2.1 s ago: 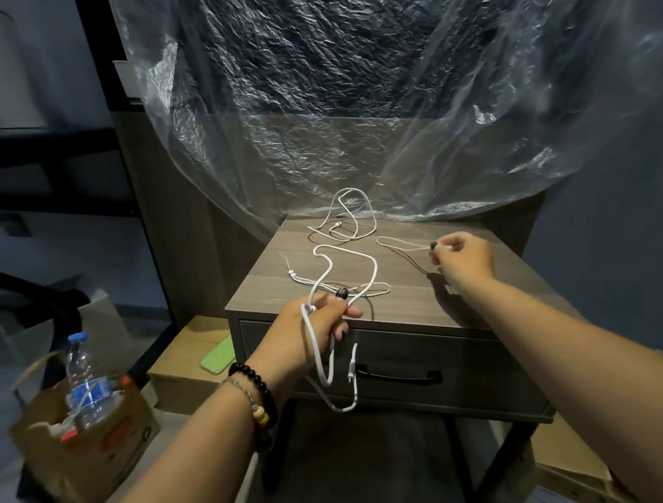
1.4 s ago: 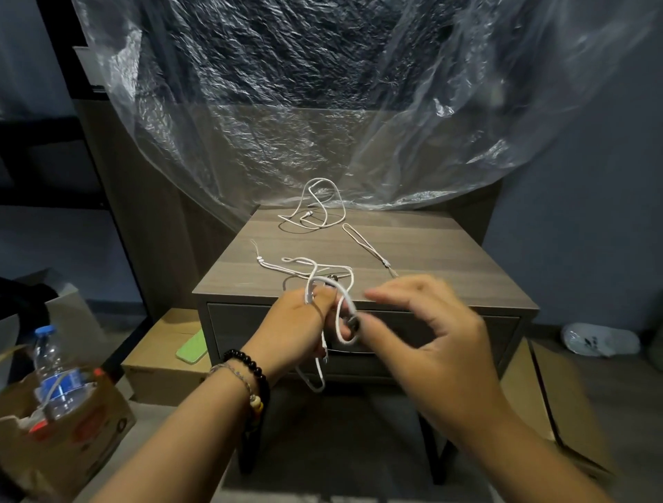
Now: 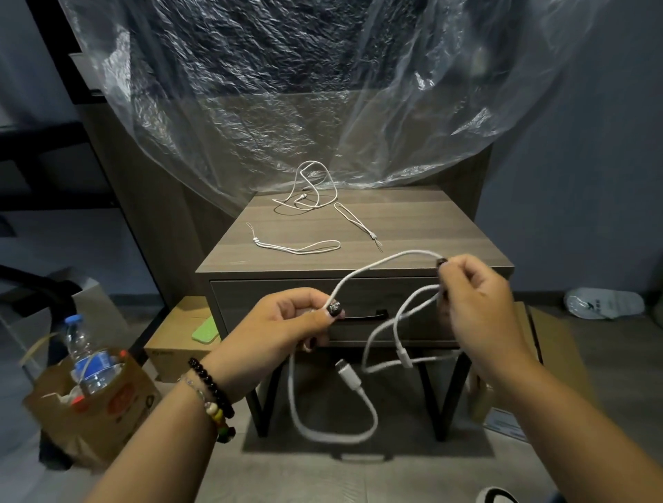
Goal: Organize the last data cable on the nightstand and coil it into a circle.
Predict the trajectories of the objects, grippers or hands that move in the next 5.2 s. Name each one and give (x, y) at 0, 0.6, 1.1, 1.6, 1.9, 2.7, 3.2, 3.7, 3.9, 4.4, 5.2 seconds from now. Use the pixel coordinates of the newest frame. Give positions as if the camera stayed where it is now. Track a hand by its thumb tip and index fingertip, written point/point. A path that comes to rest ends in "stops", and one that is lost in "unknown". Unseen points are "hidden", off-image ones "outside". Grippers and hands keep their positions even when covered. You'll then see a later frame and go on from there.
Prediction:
white data cable: (388, 285) (385, 268) (376, 311) (369, 302) (387, 291) (352, 328) (345, 357) (373, 333) (358, 345) stops
left hand: (346, 319)/(342, 319) (280, 292)/(286, 257) (307, 290)/(321, 267) (322, 300)/(341, 282) (347, 319)/(361, 312) (303, 264)/(345, 268) (269, 264)/(293, 277) (289, 274)/(322, 268) (304, 273)/(331, 276) (316, 280)/(326, 270) (322, 291)/(333, 294)
right hand: (439, 265)/(439, 286) (460, 260)/(459, 285) (409, 277)/(430, 308) (366, 311)/(365, 319) (382, 301)/(376, 313) (347, 344)/(357, 365) (352, 389)/(356, 402) (384, 351)/(367, 338) (368, 370)/(351, 360) (364, 374)/(348, 363) (391, 333)/(382, 336)

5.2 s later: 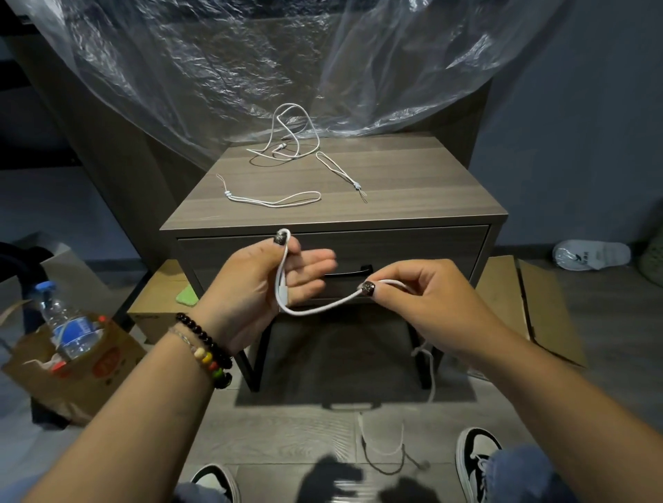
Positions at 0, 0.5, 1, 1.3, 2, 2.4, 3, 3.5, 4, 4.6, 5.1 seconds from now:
white data cable: (331, 305) (323, 324) (306, 266) (284, 239) (281, 288) (259, 285) (242, 310) (292, 335) (322, 330) (288, 266) (290, 271)
left hand: (295, 244)/(306, 247) (320, 281)/(344, 301) (294, 280)/(290, 286) (252, 248)/(246, 262) (293, 252)/(295, 263) (246, 240)/(258, 243) (225, 235)/(223, 242) (304, 285)/(302, 295) (339, 298)/(357, 324) (287, 260)/(286, 273) (284, 246)/(298, 283)
right hand: (372, 288)/(362, 291) (336, 290)/(325, 288) (348, 265)/(346, 275) (359, 258)/(349, 264) (300, 314)/(299, 314) (301, 321)/(285, 309) (331, 319)/(336, 343) (351, 284)/(353, 287) (357, 277)/(361, 278) (369, 269)/(362, 280) (353, 284)/(343, 276)

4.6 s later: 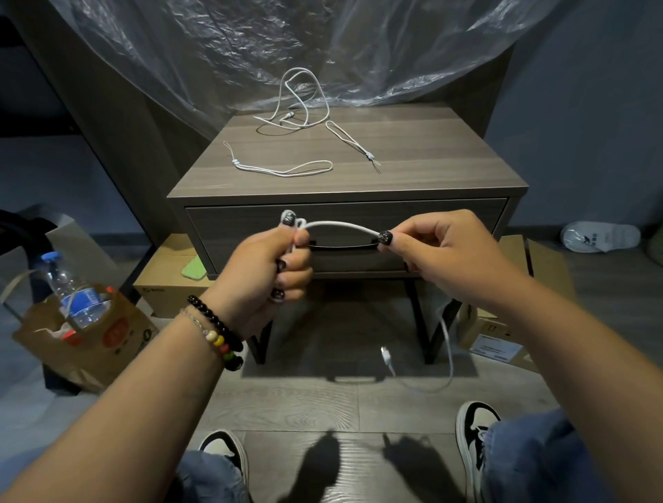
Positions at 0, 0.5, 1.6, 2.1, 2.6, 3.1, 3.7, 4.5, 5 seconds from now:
white data cable: (302, 233) (304, 238) (269, 250) (265, 272) (326, 291) (332, 290) (342, 301) (322, 245) (325, 269)
left hand: (302, 228)/(302, 239) (298, 213)/(312, 251) (247, 204)/(262, 205) (275, 201)/(272, 215) (339, 256)/(359, 267) (341, 252)/(356, 271) (365, 264)/(364, 290) (322, 248)/(324, 269) (335, 234)/(341, 266)
right hand: (387, 237)/(379, 249) (371, 252)/(359, 244) (332, 308)/(301, 287) (362, 278)/(356, 281) (367, 259)/(361, 255) (371, 255)/(367, 252) (378, 251)/(386, 251) (396, 237)/(379, 222) (368, 286)/(336, 272)

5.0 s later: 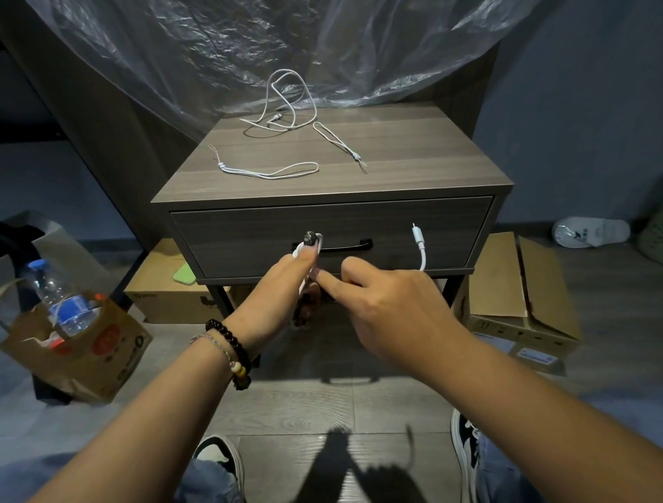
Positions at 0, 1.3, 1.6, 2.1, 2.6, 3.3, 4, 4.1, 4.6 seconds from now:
white data cable: (309, 272) (245, 265) (218, 260) (261, 259) (307, 290) (280, 271) (248, 266) (250, 261) (314, 291)
left hand: (318, 236)/(326, 268) (229, 221)/(243, 226) (207, 206)/(218, 211) (263, 214)/(281, 232) (316, 250)/(340, 270) (263, 237)/(285, 251) (230, 221)/(255, 235) (241, 217)/(261, 234) (318, 242)/(336, 276)
right hand: (351, 288)/(320, 274) (310, 323)/(297, 331) (315, 313)/(295, 313) (348, 286)/(344, 282) (357, 254)/(350, 243) (310, 324)/(300, 346) (352, 348)/(334, 344) (358, 334)/(345, 329) (379, 260)/(375, 245)

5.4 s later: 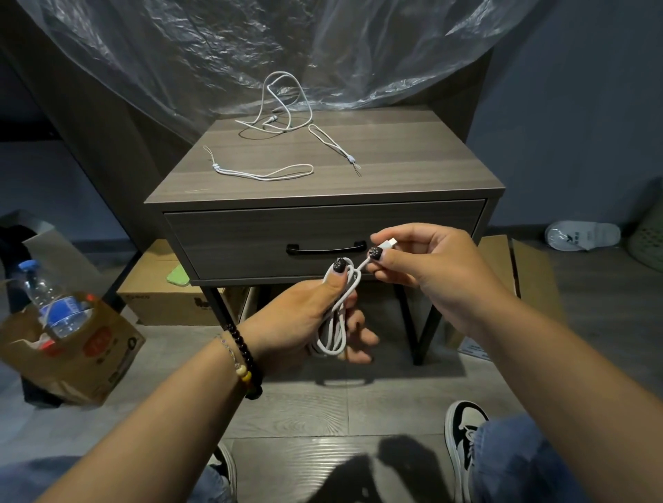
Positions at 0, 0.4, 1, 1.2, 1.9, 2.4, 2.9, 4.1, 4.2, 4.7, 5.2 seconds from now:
white data cable: (338, 311) (346, 290) (347, 302) (340, 301) (335, 290) (326, 255) (314, 243) (244, 150) (236, 147) (251, 142) (299, 176)
white wrist lanyard: (334, 145) (334, 145) (334, 145) (334, 145) (334, 145) (334, 145) (334, 145) (334, 145) (334, 145) (324, 126) (353, 188)
left hand: (350, 265)/(358, 306) (346, 252)/(365, 306) (350, 277)/(362, 325) (329, 256)/(373, 291) (342, 227)/(392, 266) (348, 222)/(361, 286) (322, 271)/(344, 276) (254, 167)/(259, 172) (246, 156)/(253, 163) (255, 159)/(267, 164) (297, 188)/(313, 200)
right hand: (380, 260)/(371, 243) (381, 257)/(375, 239) (382, 272)/(361, 269) (384, 275)/(357, 265) (360, 269)/(347, 257) (348, 222)/(343, 213) (339, 217)/(322, 209) (320, 120)/(319, 116) (328, 127)/(328, 127) (347, 124)/(340, 129) (364, 191)/(356, 183)

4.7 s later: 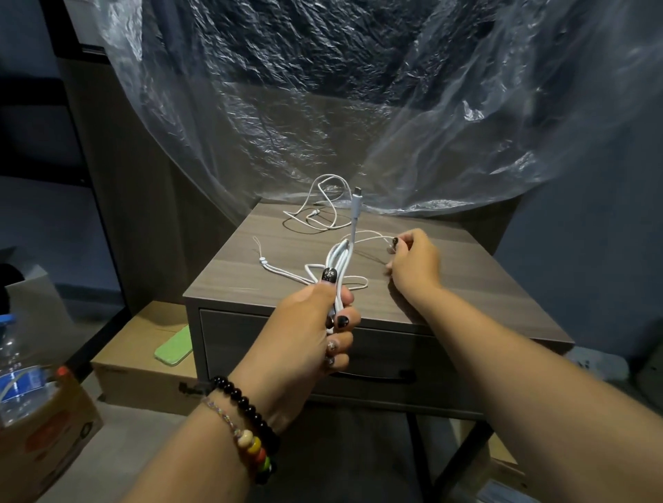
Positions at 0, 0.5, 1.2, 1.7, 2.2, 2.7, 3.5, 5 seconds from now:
white data cable: (339, 270) (389, 318) (430, 392) (411, 375) (392, 344) (384, 340) (470, 397) outside
white wrist lanyard: (377, 236) (425, 324) (405, 358) (419, 368) (409, 354) (410, 356) (427, 384) (470, 446)
left hand: (337, 286)/(354, 298) (382, 330)/(404, 352) (429, 368)/(456, 412) (407, 353)/(433, 394) (383, 338)/(408, 377) (379, 334)/(397, 364) (462, 375)/(450, 435) outside/(443, 492)
right hand: (404, 241)/(395, 243) (440, 332)/(433, 322) (444, 363)/(429, 354) (436, 371)/(428, 363) (439, 379)/(430, 362) (452, 391)/(439, 393) (467, 409)/(453, 414) (481, 417)/(478, 417)

